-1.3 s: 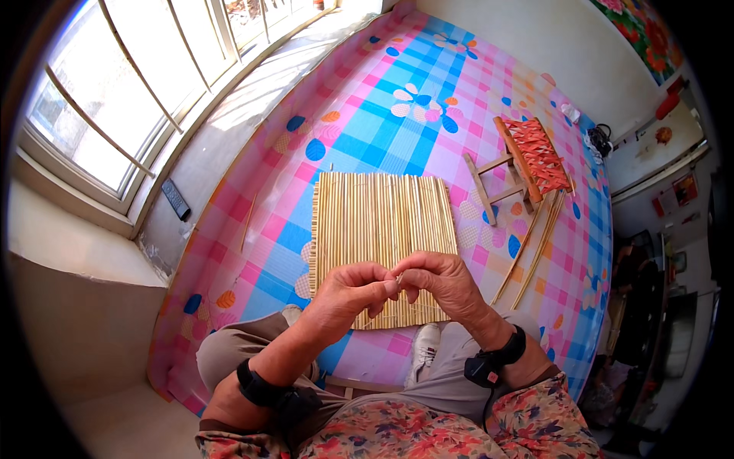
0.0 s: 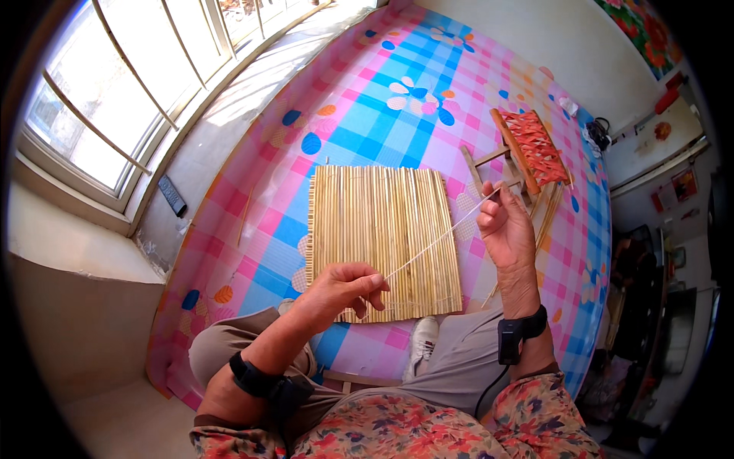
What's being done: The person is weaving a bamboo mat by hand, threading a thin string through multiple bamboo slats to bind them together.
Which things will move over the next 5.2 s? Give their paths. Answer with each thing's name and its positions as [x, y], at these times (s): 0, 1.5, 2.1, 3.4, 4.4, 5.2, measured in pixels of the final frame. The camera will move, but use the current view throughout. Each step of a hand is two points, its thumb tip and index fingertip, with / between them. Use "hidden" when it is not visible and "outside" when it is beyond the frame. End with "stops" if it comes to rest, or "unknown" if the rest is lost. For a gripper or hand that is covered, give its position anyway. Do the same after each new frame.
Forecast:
thin white string: [442, 235] [405, 266] [397, 266] [399, 269] [396, 260] [390, 266]
left hand: [377, 268]/[385, 287] [401, 268]/[404, 268] [389, 273]/[388, 271] [390, 272]/[392, 273] [386, 264]/[385, 266] [384, 267]/[392, 267]
right hand: [507, 186]/[497, 186] [411, 259]/[403, 258] [413, 263]/[409, 248] [407, 271]/[407, 267] [434, 244]/[423, 248] [398, 281]/[397, 273]

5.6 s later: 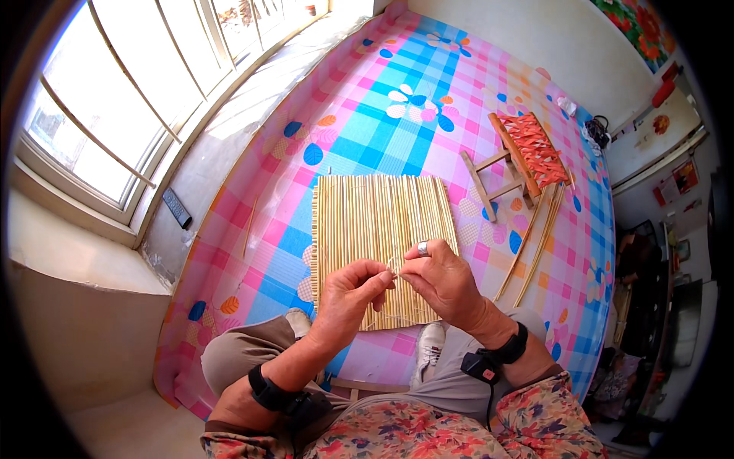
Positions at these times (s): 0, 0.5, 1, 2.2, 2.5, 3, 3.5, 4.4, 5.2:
left hand: [386, 274]/[392, 276] [395, 281]/[399, 282] [390, 278]/[393, 277] [393, 282]/[397, 276] [392, 281]/[398, 274] [395, 278]/[399, 275] [395, 279]/[403, 274] [388, 291]/[405, 271] [391, 287]/[403, 292]
right hand: [407, 278]/[407, 270] [403, 277]/[400, 274] [404, 280]/[399, 274] [405, 268]/[400, 267] [405, 268]/[401, 270] [404, 271]/[400, 271] [407, 270]/[404, 269] [412, 263]/[402, 259] [414, 261]/[406, 266]

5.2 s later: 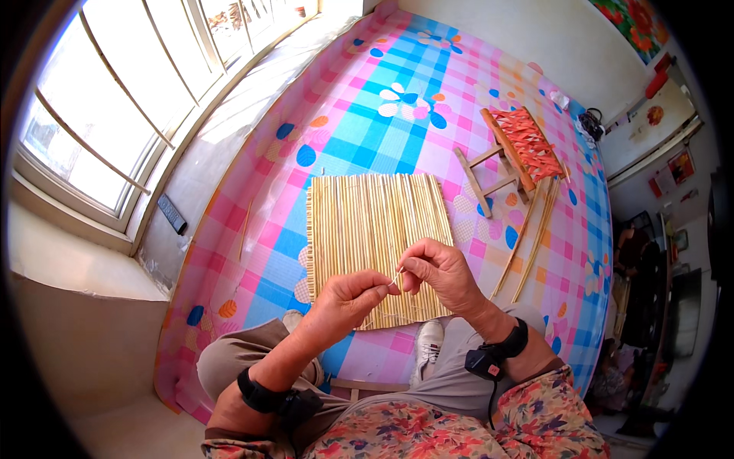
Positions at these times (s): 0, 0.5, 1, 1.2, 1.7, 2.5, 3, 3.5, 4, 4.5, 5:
thin white string: [396, 278] [387, 282] [391, 282] [390, 283] [356, 269] [442, 242] [442, 313] [500, 318] [483, 333] [430, 319] [439, 259]
left hand: [386, 286]/[398, 291] [383, 287]/[392, 294] [380, 288]/[388, 295] [380, 287]/[387, 296] [339, 266]/[356, 273] [200, 181]/[209, 172] [377, 293]/[384, 258] [420, 330]/[421, 328] [398, 337]/[422, 302] [342, 297]/[337, 293] [167, 217]/[167, 218]
right hand: [408, 260]/[400, 265] [397, 283]/[389, 269] [405, 277]/[398, 276] [402, 277]/[400, 274] [374, 305]/[352, 262] [549, 269]/[545, 263] [448, 330]/[452, 317] [555, 314]/[551, 309] [491, 347]/[490, 335] [485, 344]/[485, 334] [570, 294]/[569, 287]

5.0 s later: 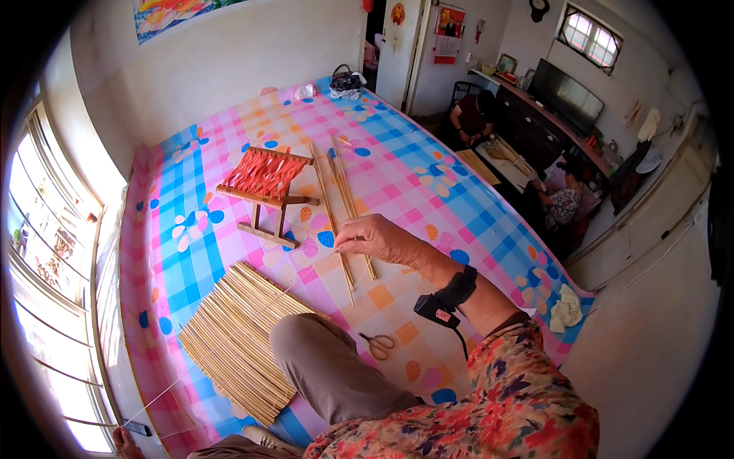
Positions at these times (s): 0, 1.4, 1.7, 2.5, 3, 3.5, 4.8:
bamboo slat mat: [247, 336] [247, 336] [247, 336] [247, 336] [247, 336] [247, 336] [265, 344]
thin white string: [235, 330] [225, 342] [220, 344] [217, 377] [277, 402] [328, 383] [252, 402]
left hand: [125, 428]/[126, 429] [148, 403]/[149, 405] [150, 421]/[151, 424] unknown
right hand: [335, 257]/[333, 252] [350, 247]/[351, 246] [353, 218]/[354, 217] [399, 148]/[397, 148] [414, 149]/[413, 149] [404, 138]/[402, 135] [278, 397]/[276, 390]

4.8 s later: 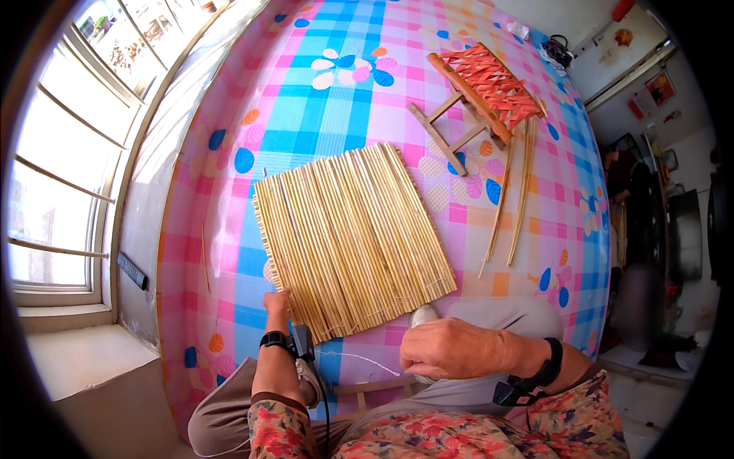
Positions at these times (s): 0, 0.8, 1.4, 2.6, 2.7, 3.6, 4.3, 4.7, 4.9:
bamboo slat mat: [347, 239] [340, 239] [316, 217] [272, 196] [267, 194] [248, 194] [345, 198] [377, 268] [381, 275]
thin white string: [361, 359] [373, 372] [428, 368] hidden hidden [420, 345] [544, 294] [516, 351] [516, 355]
left hand: [289, 286]/[282, 292] [280, 280]/[283, 275] [229, 309]/[227, 284] [198, 372]/[180, 330] [197, 372]/[179, 330] [186, 355]/[170, 319] [188, 361]/[181, 318] [209, 354]/[209, 317] [206, 351]/[206, 319]
right hand: [407, 373]/[410, 364] [406, 376]/[406, 365] [450, 363]/[451, 355] [403, 284]/[404, 265] [408, 279]/[408, 258] [426, 311]/[429, 298] [564, 234]/[561, 228] [541, 300]/[542, 292] [530, 311]/[533, 304]

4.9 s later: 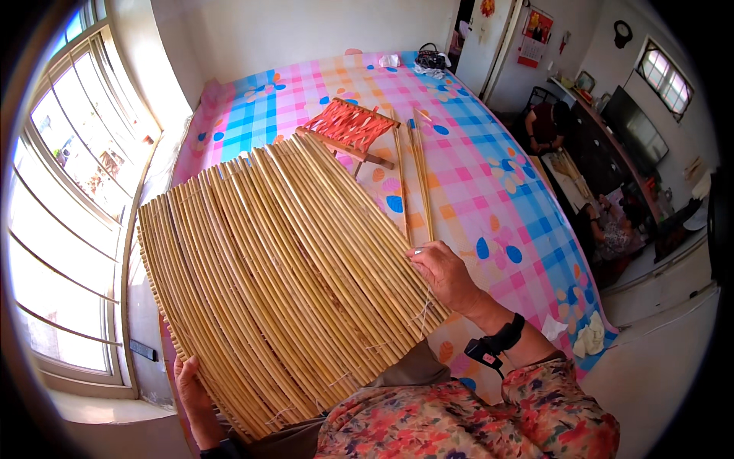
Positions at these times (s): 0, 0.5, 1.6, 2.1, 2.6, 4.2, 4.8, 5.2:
thin white string: [425, 308] [426, 313] [428, 316] [423, 315] [422, 320] stops
left hand: [192, 358]/[191, 339] [192, 359]/[192, 340] [195, 363]/[198, 346] [199, 367]/[201, 352] [191, 371]/[194, 356] [373, 355]/[367, 334] [367, 359]/[365, 335] [361, 361]/[360, 334]
right hand: [415, 267]/[413, 261] [415, 276]/[413, 269] [413, 287]/[410, 282] [407, 295]/[404, 290] [405, 302]/[399, 298] stops

